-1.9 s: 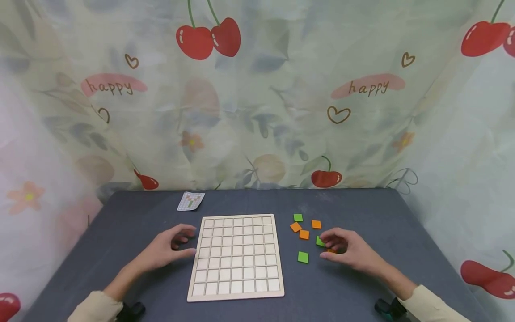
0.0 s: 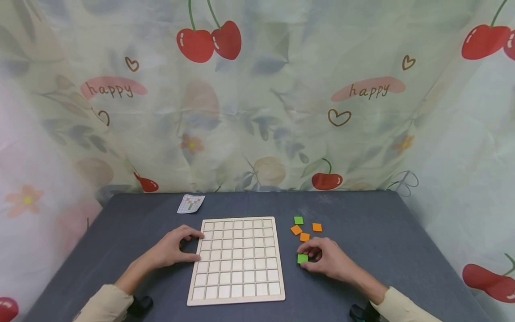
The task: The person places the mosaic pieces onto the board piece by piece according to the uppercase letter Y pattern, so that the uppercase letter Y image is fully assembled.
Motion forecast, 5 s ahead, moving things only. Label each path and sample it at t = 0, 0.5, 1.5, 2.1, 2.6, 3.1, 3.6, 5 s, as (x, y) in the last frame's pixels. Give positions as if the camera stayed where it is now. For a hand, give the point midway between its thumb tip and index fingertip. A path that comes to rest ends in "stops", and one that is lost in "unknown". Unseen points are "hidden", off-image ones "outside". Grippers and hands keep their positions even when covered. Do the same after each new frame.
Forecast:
green square mosaic tile: (303, 259) (301, 256) (287, 255) (273, 259) (262, 263) (252, 268) (244, 273) (239, 275)
right hand: (297, 256) (296, 253) (284, 253) (271, 256) (260, 261) (251, 266) (242, 270) (237, 273)

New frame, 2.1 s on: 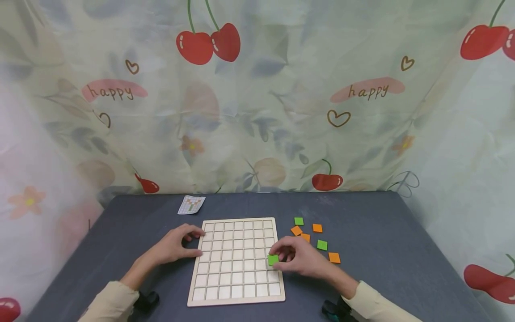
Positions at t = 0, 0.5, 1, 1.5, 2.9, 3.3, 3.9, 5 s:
green square mosaic tile: (273, 260) (262, 264) (252, 269) (244, 274) (240, 276) stops
right hand: (271, 256) (260, 261) (251, 266) (242, 270) (237, 274) (236, 275) (237, 272) (288, 257)

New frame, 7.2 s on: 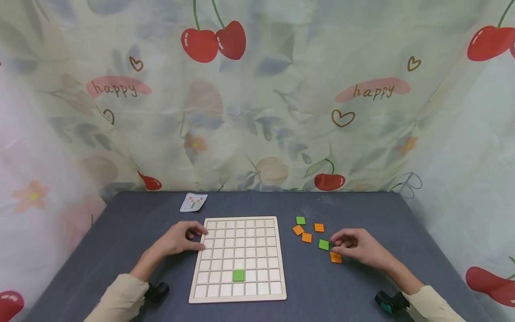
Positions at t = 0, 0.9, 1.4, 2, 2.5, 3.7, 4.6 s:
green square mosaic tile: (323, 244) (323, 244) (323, 244) (320, 241) (308, 242) (280, 253) (260, 256)
right hand: (329, 243) (321, 242) (319, 242) (316, 240) (305, 241) (278, 250) (258, 254)

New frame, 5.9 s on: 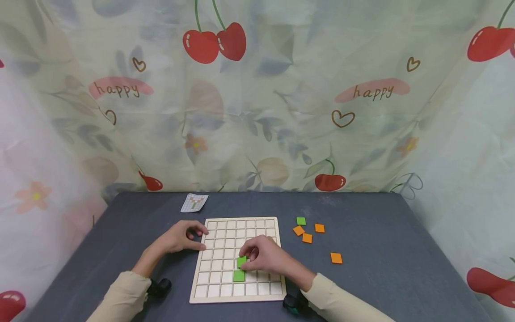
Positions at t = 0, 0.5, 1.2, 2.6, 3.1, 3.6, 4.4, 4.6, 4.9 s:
right hand: (241, 260) (239, 260) (237, 260) (295, 244) (310, 234) (312, 222) (302, 217) stops

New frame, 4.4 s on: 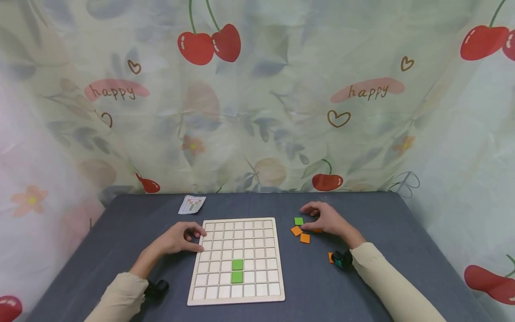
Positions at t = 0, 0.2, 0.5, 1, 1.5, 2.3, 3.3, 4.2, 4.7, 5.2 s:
green square mosaic tile: (299, 221) (299, 221) (298, 221) (299, 219) (298, 215) (290, 227) (268, 247) (244, 250) (241, 252) (238, 254)
right hand: (300, 217) (299, 218) (299, 219) (300, 218) (299, 216) (291, 226) (268, 246) (245, 248) (241, 250) (239, 250)

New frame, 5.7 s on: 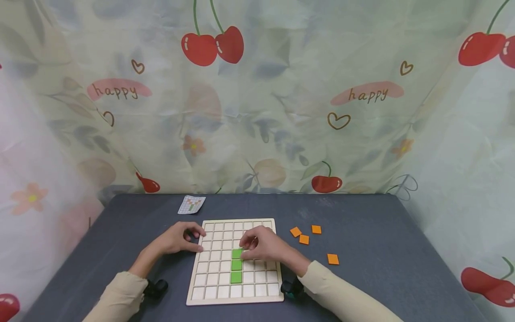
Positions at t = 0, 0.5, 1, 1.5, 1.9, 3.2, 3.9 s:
orange square mosaic tile: (333, 259) (333, 259) (333, 259) (333, 259) (333, 259) (325, 255) (303, 245)
right hand: (242, 250) (266, 245) (297, 245) (321, 245) (329, 248) (322, 251) (300, 243)

